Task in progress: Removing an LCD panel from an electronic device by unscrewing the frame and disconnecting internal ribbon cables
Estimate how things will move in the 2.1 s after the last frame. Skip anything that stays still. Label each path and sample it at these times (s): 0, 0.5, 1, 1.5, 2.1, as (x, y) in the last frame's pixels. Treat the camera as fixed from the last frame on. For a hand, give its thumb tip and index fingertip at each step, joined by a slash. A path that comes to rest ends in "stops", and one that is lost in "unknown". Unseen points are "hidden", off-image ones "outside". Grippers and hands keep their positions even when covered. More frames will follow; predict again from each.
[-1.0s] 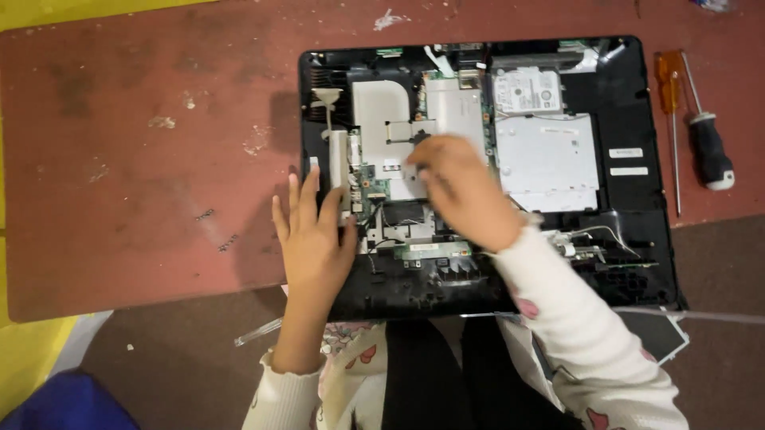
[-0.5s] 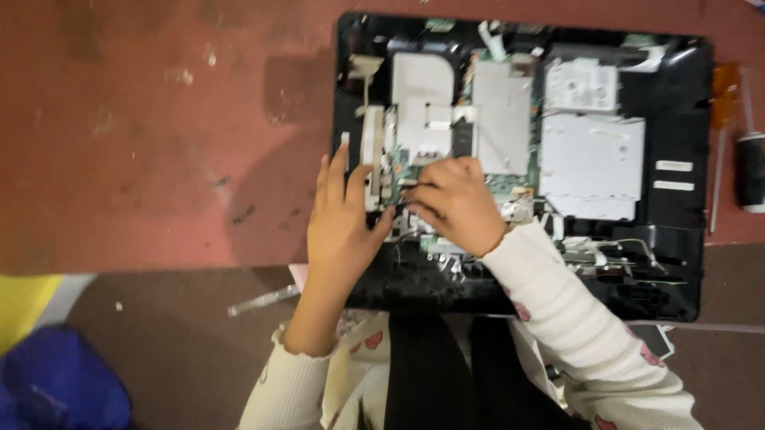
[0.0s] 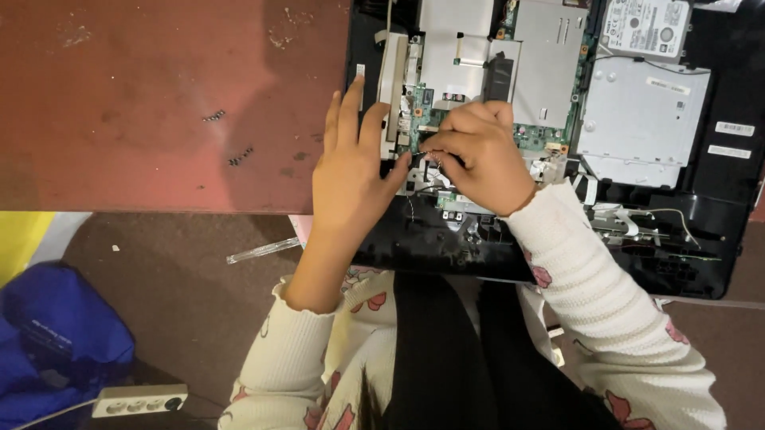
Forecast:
right hand: (431, 158)/(426, 153) (435, 166)/(428, 164) (431, 155)/(433, 153) (441, 154)/(446, 149) (431, 144)/(439, 141)

